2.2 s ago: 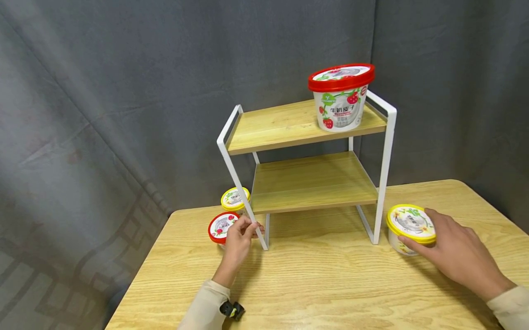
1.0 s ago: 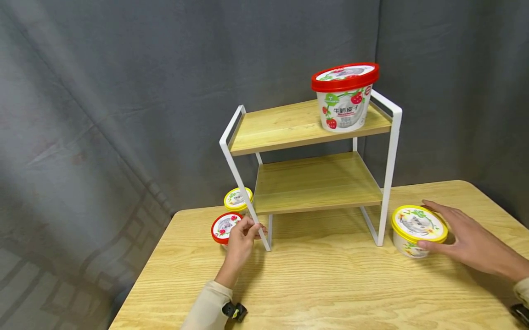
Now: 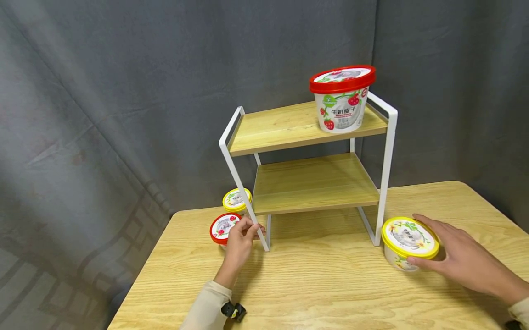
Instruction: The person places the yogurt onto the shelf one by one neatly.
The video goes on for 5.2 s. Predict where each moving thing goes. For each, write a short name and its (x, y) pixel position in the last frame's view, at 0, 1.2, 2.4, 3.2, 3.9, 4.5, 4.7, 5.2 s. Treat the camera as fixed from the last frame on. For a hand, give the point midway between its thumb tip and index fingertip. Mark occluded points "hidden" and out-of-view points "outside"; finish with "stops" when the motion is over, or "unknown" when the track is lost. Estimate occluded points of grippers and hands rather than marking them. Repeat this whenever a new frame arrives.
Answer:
yellow-lidded yogurt cup: (408, 243) (388, 254) (373, 253) (369, 243) (363, 223) (360, 204) (359, 199) (354, 196)
right hand: (418, 239) (396, 254) (379, 250) (374, 241) (368, 221) (365, 201) (363, 197) (360, 192)

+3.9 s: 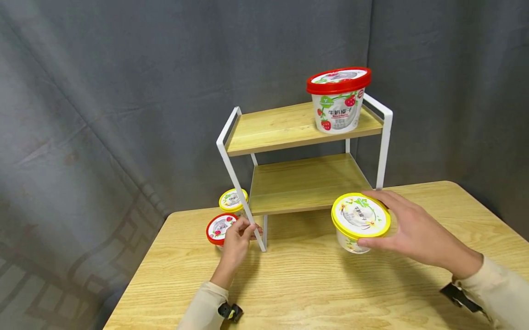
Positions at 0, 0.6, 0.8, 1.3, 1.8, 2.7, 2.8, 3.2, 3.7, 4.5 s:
yellow-lidded yogurt cup: (360, 222) (356, 203) (356, 198) (350, 196) (344, 190) (337, 180) (336, 179) (335, 178) stops
right hand: (364, 220) (361, 200) (359, 197) (356, 192) (355, 183) (348, 173) (347, 173) stops

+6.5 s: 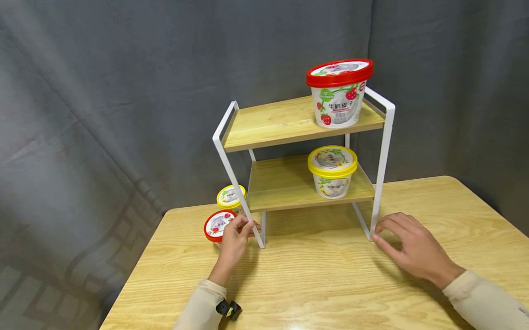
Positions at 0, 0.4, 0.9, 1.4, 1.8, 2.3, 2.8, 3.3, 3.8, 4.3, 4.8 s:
red-lidded strawberry yogurt cup: (219, 227) (219, 227) (219, 227) (219, 227) (219, 227) (219, 227) (224, 230) (225, 231) (231, 233) stops
left hand: (256, 225) (256, 225) (255, 224) (220, 212) (212, 213) (215, 222) (220, 226) (221, 228) (228, 232) stops
right hand: (379, 236) (382, 213) (377, 217) stops

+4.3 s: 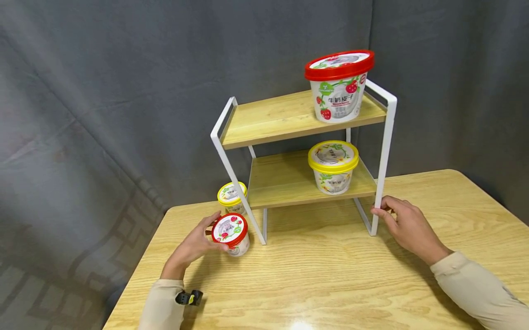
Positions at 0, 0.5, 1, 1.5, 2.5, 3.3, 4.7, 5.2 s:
red-lidded strawberry yogurt cup: (231, 235) (232, 235) (238, 240) (240, 245) (256, 254) (263, 253) (263, 240) (261, 237)
left hand: (226, 231) (228, 234) (232, 240) (234, 245) (252, 254) (261, 254) (257, 238) (253, 234)

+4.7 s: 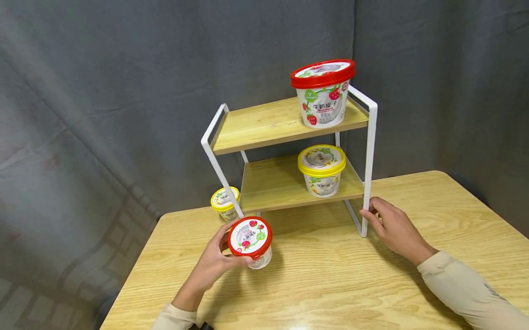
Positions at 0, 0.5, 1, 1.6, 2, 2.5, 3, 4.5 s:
red-lidded strawberry yogurt cup: (252, 242) (250, 239) (248, 237) (245, 233) (244, 231) (241, 225) (240, 218) (230, 196)
left hand: (249, 241) (245, 237) (243, 235) (239, 231) (239, 229) (234, 223) (232, 217) (219, 193)

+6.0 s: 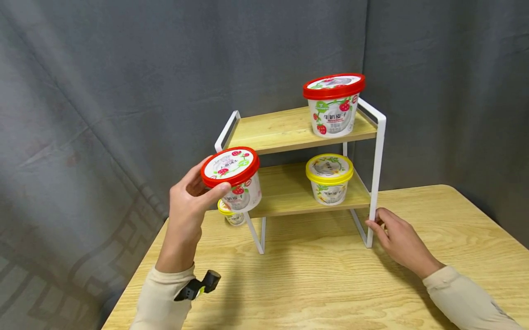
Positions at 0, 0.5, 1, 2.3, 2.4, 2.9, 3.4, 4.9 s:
red-lidded strawberry yogurt cup: (233, 179) (242, 167) (248, 150) (263, 122) (263, 122) (266, 117) stops
left hand: (223, 171) (232, 160) (236, 141) (250, 107) (250, 105) (254, 102) (254, 101) (243, 137)

